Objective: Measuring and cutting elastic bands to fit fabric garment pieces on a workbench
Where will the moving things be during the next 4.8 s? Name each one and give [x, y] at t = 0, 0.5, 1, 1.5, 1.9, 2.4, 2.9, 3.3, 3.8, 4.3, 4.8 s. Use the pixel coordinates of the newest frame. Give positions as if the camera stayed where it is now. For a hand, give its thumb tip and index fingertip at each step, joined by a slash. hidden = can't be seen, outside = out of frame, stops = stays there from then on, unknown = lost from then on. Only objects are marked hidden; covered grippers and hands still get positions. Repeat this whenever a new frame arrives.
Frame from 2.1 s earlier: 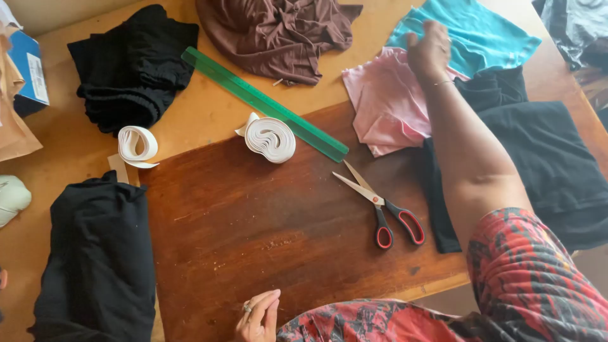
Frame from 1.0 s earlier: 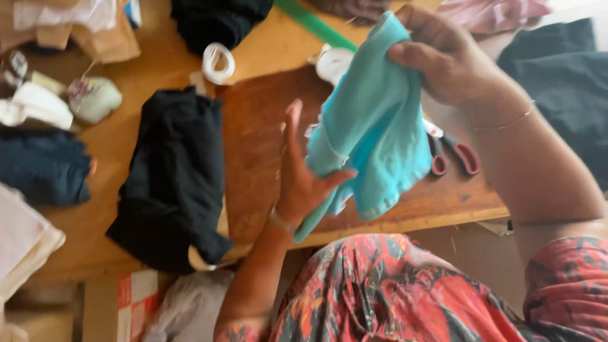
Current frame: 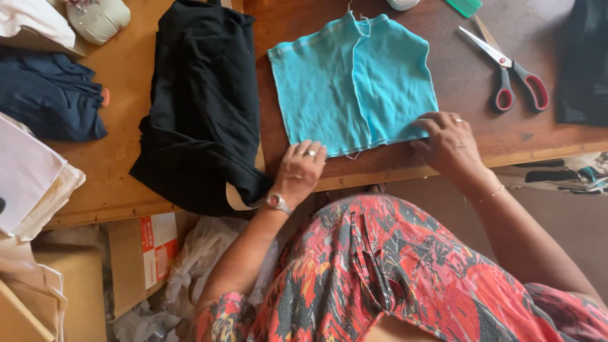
turquoise shorts: [353, 87] [377, 123] [379, 111] [377, 111] [377, 102] stops
red and black handled scissors: [506, 63] [506, 63] [506, 63] [506, 63] [506, 63] [528, 42] [550, 3] stops
large roll of white elastic: [403, 4] [403, 4] [403, 4] [403, 4] [403, 4] [403, 4] [403, 4] outside outside outside outside
left hand: [322, 162]/[323, 150] [258, 138]/[262, 132] [302, 63]/[284, 50] [334, 107]/[305, 80] [330, 110]/[299, 84] [330, 132]/[304, 105] [332, 127]/[304, 106] [365, 130]/[358, 116] [363, 125]/[362, 115] [388, 102]/[380, 87] [389, 120]/[393, 117]
right hand: [414, 146]/[415, 123] [526, 103]/[535, 100] [456, 48]/[468, 23] [405, 99]/[426, 61] [415, 84]/[432, 52] [490, 37]/[515, 9] [405, 1]/outside outside outside [397, 86]/[396, 77] [377, 74]/[360, 70]

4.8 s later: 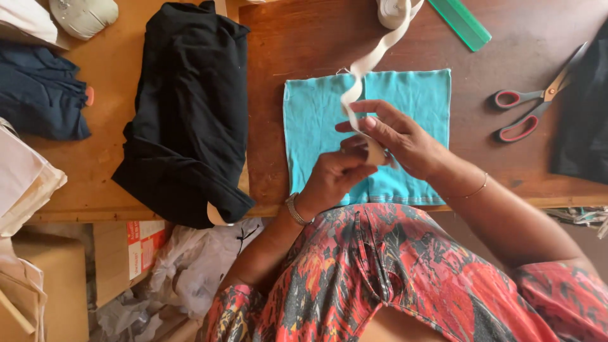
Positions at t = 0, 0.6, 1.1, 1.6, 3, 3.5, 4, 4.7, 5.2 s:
large roll of white elastic: [397, 11] [398, 12] [398, 6] [385, 21] [380, 25] [396, 18] [378, 24] [380, 36] [381, 36]
left hand: [374, 168]/[378, 166] [352, 102]/[363, 104] [387, 201]/[396, 148] [348, 138]/[363, 117] [354, 82]/[361, 45] [360, 49]/[391, 22] [305, 72]/[313, 53] [318, 104]/[307, 108] [322, 115]/[305, 112]
right hand: [366, 122]/[351, 109] [382, 148]/[389, 111] [384, 184]/[380, 174] [392, 165]/[382, 129] [412, 27]/[410, 25] [440, 23]/[419, 11] [409, 89]/[384, 71] [411, 77]/[414, 87] [409, 84]/[405, 81]

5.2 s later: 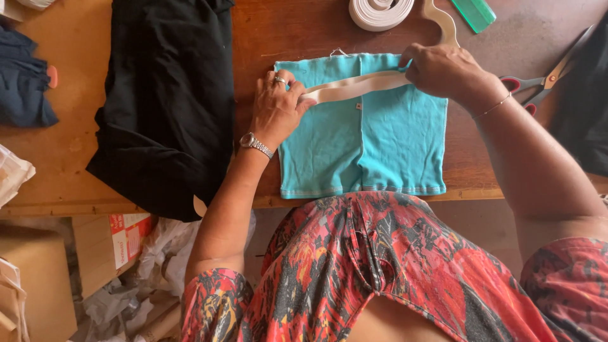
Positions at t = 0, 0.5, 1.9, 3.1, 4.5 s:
green plastic ruler: [474, 14] [474, 14] [474, 14] [474, 14] [396, 74]
left hand: [315, 100]/[297, 96] [311, 104]/[296, 102] [278, 74]/[276, 62] [311, 110]/[292, 83] [302, 109]/[290, 92]
right hand: [410, 67]/[404, 64] [392, 87]/[397, 79] [397, 60]/[397, 61] [416, 69]/[399, 67] [482, 60]/[503, 66]

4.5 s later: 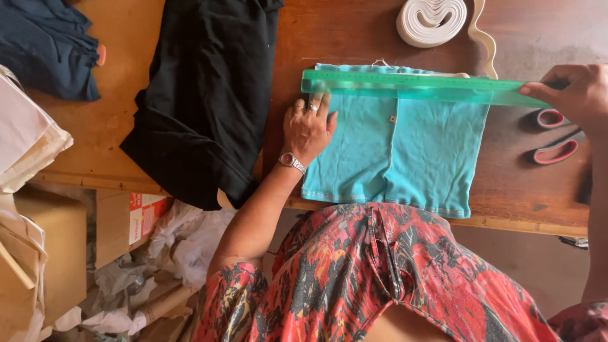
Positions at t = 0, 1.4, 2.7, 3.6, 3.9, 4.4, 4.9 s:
green plastic ruler: [432, 88] [444, 93] [577, 65] stops
left hand: [336, 111]/[327, 92] [332, 109]/[334, 92] [324, 85]/[329, 76] [320, 79]/[324, 80] [316, 81]/[329, 78] [362, 121]/[337, 81] [372, 130]/[347, 83]
right hand: [521, 85]/[542, 94] [517, 86]/[542, 93] [462, 88]/[448, 83] [417, 92]/[439, 85] [417, 90]/[431, 77] [427, 83]/[430, 76] [450, 93]/[434, 84]

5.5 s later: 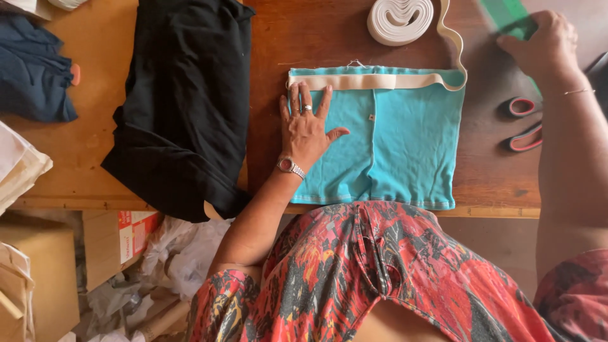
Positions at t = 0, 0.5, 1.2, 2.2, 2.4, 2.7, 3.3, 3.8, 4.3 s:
green plastic ruler: [513, 24] [438, 88] [436, 96] [442, 90] [441, 91] [443, 91] [482, 94] outside [564, 56]
left hand: [351, 131]/[329, 87] [293, 93]/[303, 77] [301, 51]/[291, 78] [302, 91]/[309, 80] [341, 92]/[333, 88] [398, 106]/[387, 80] [405, 96]/[392, 84] [397, 88]/[387, 83] [387, 79]/[390, 74]
right hand: [502, 39]/[531, 22] [493, 99]/[516, 86] [447, 106]/[474, 91] [440, 104]/[467, 94] [440, 105]/[467, 93] [441, 105]/[469, 94] [469, 107]/[497, 99] outside [545, 95]/[557, 77]

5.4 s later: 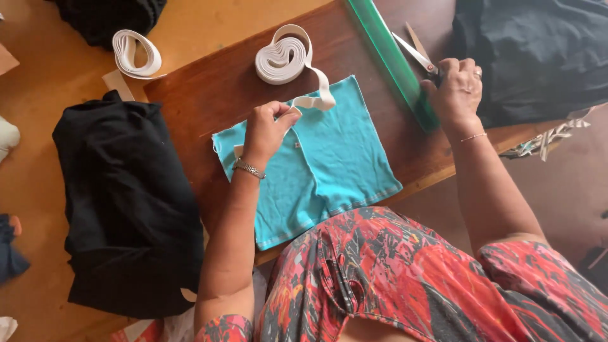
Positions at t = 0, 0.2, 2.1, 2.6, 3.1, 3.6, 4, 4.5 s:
red and black handled scissors: [434, 71] [431, 76] hidden [338, 160] [322, 143] [335, 136] [444, 108] [471, 60]
short white elastic strip: hidden hidden hidden hidden hidden [280, 158] [232, 163] [275, 184]
left hand: [299, 115]/[294, 119] [304, 113]/[299, 120] [307, 114]/[307, 109] [306, 115]/[304, 110] [312, 125]/[307, 125] [309, 127]/[304, 127] [251, 128]/[248, 130] [282, 136]/[279, 136]
right hand: [426, 81]/[436, 73] [436, 95]/[445, 76] unknown

